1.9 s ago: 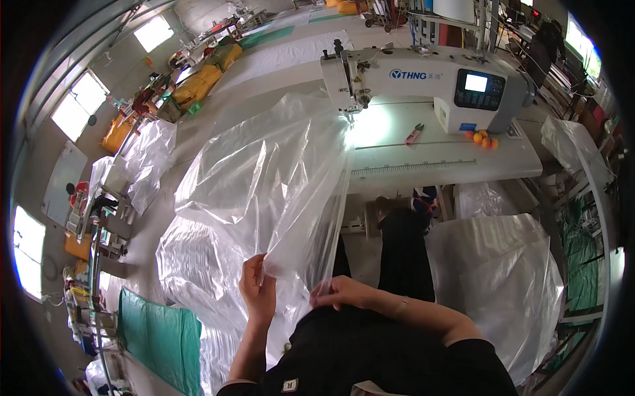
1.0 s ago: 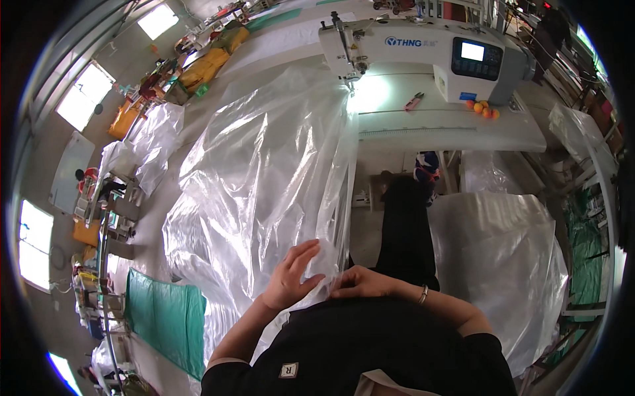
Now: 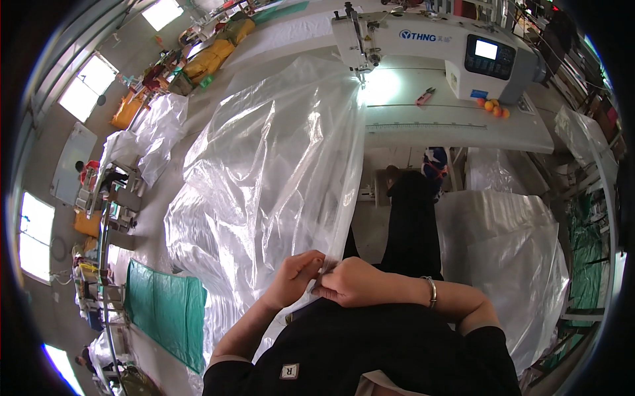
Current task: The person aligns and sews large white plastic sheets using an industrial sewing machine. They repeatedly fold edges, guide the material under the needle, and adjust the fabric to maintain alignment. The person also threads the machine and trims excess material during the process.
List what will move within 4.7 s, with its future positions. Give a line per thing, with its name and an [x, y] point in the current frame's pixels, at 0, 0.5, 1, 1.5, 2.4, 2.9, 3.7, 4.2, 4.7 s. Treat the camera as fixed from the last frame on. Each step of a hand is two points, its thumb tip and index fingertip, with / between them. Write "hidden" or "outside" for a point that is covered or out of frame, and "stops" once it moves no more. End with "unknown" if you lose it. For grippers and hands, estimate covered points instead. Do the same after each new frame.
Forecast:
large translucent plastic sheet: [278, 173] [270, 166] [272, 161] [274, 140] [269, 136] [268, 138] [273, 125] [275, 125] [275, 120]
left hand: [325, 265]/[330, 265] [355, 273]/[353, 269] [359, 276]/[365, 273] [344, 239]/[346, 235] [372, 177]/[369, 177] [375, 171]/[370, 173] [377, 137]/[377, 141] [367, 127]/[370, 119] [360, 112]/[363, 105]
right hand: [317, 294]/[330, 290] [342, 184]/[331, 190] [373, 128]/[377, 117] [371, 116]/[375, 115] [374, 104]/[377, 104] [372, 117]/[374, 115] [373, 111]/[375, 112] [373, 150]/[373, 138] [369, 135]/[371, 124]

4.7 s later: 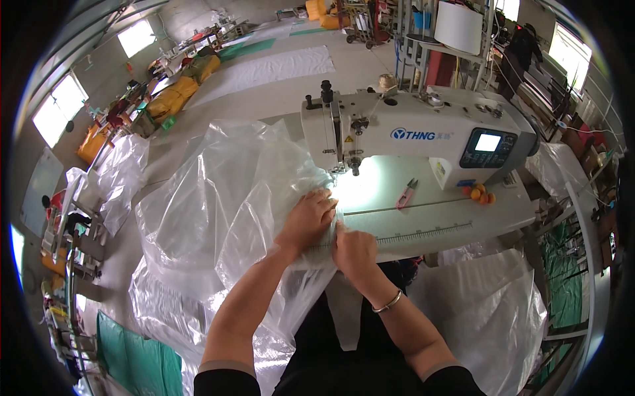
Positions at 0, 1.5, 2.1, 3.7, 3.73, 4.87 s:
large translucent plastic sheet: [233, 223] [230, 222] [237, 227] [231, 254] [233, 251] [233, 246]
left hand: [331, 212]/[334, 200] [325, 180]/[325, 170] [274, 163]/[279, 150] [273, 308]/[269, 301] [275, 312]/[271, 306] [174, 298]/[164, 289]
right hand: [341, 239]/[342, 224] [344, 206]/[341, 200] [343, 201]/[342, 201] [339, 325]/[339, 332] [348, 324]/[347, 330] [312, 353]/[306, 348]

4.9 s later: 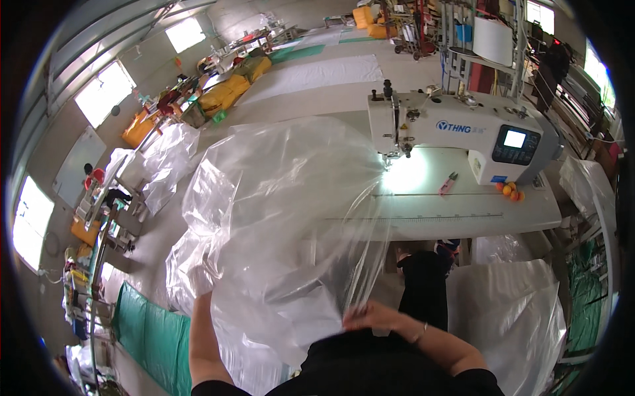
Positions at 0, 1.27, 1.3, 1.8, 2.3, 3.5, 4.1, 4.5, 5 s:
large translucent plastic sheet: [283, 223] [293, 239] [295, 242] [295, 242] [303, 231] [291, 236] [295, 233] [291, 238] [294, 240]
left hand: [212, 271]/[203, 262] [361, 345]/[353, 344] [361, 345]/[352, 345] [378, 225]/[379, 210] [380, 191]/[383, 184] [383, 184]/[386, 179] [386, 183]/[386, 180] [387, 193]/[384, 185] [386, 193]/[384, 184]
right hand: [346, 326]/[341, 322] [373, 306]/[358, 307] [375, 305]/[359, 307] [369, 311]/[363, 321] [400, 248]/[400, 245] [391, 229]/[396, 220] [388, 201]/[389, 195] [390, 239]/[393, 221] [387, 242]/[389, 242]

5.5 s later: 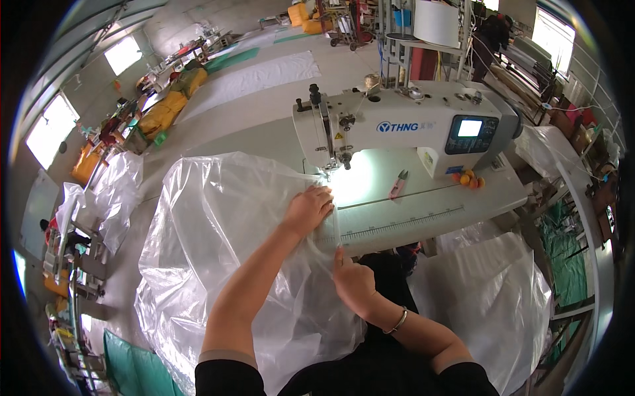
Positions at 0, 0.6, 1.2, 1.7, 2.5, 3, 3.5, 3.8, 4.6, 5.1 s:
large translucent plastic sheet: [246, 265] [242, 247] [233, 261] [238, 272] [258, 306] [242, 293] [237, 271] [230, 260] [234, 260] [241, 257]
left hand: [331, 205]/[330, 199] [317, 276]/[327, 252] [262, 327]/[266, 318] [295, 354]/[295, 350] [342, 362]/[336, 359] [347, 360]/[338, 365] [354, 361]/[344, 362] [341, 337]/[334, 340] [357, 282]/[355, 291] [347, 247]/[346, 233]
right hand: [342, 273]/[341, 248] [339, 221]/[341, 208] [333, 229]/[341, 211] [319, 277]/[316, 260] [355, 376]/[354, 372] [332, 310]/[329, 308] [337, 229]/[343, 222] [339, 225]/[343, 217] [344, 213]/[346, 209] [356, 274]/[356, 246]

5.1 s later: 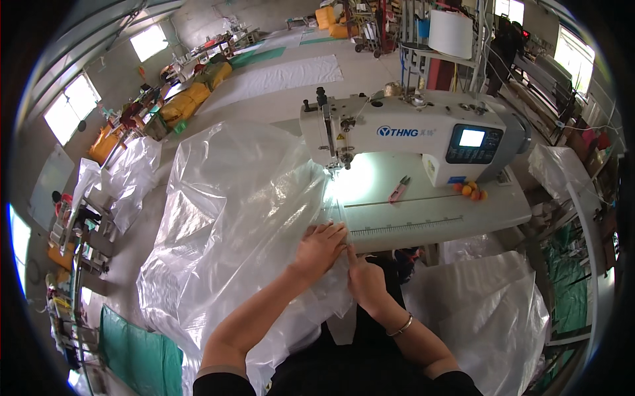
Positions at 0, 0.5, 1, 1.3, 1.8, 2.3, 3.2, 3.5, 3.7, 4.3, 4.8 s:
large translucent plastic sheet: [243, 243] [242, 229] [235, 230] [248, 236] [252, 235] [223, 220] [234, 217] [235, 205] [235, 212] [233, 208] [231, 198]
left hand: [344, 245]/[345, 232] [332, 214]/[329, 197] [326, 187]/[324, 172] [233, 180]/[224, 163] [251, 289]/[245, 284] [189, 233]/[181, 227] [216, 249]/[216, 226] [239, 262]/[240, 246] [298, 259]/[309, 250] [321, 260]/[319, 259] [340, 259]/[338, 258]
right hand: [351, 273]/[354, 246] [337, 238]/[339, 225] [340, 211]/[340, 219] [334, 270]/[335, 265] [291, 267]/[283, 265] [319, 293]/[313, 289] [314, 320]/[305, 331] [331, 288]/[330, 282] [304, 280]/[317, 263] [317, 300]/[317, 301] [337, 216]/[343, 211]

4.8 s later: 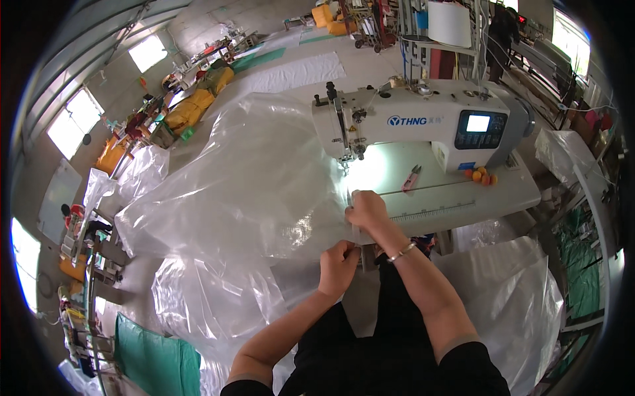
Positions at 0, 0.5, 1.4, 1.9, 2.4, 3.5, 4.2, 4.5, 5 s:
large translucent plastic sheet: [243, 198] [241, 202] [241, 205] [239, 208] [240, 206] [246, 207] [267, 253] [264, 261] [238, 252]
left hand: [354, 250]/[353, 250] [337, 228]/[347, 215] [331, 211]/[334, 197] [343, 215]/[343, 214] [339, 212]/[347, 201] [252, 140]/[260, 127] [262, 296]/[265, 291] [308, 262]/[307, 250] [208, 315]/[208, 307]
right hand: [348, 208]/[354, 204] [351, 233]/[354, 229] [351, 227]/[351, 228] [358, 222]/[362, 219] [355, 219]/[355, 207] [349, 201]/[347, 190] [362, 185]/[365, 184] [359, 194]/[368, 181] [337, 249]/[336, 253]

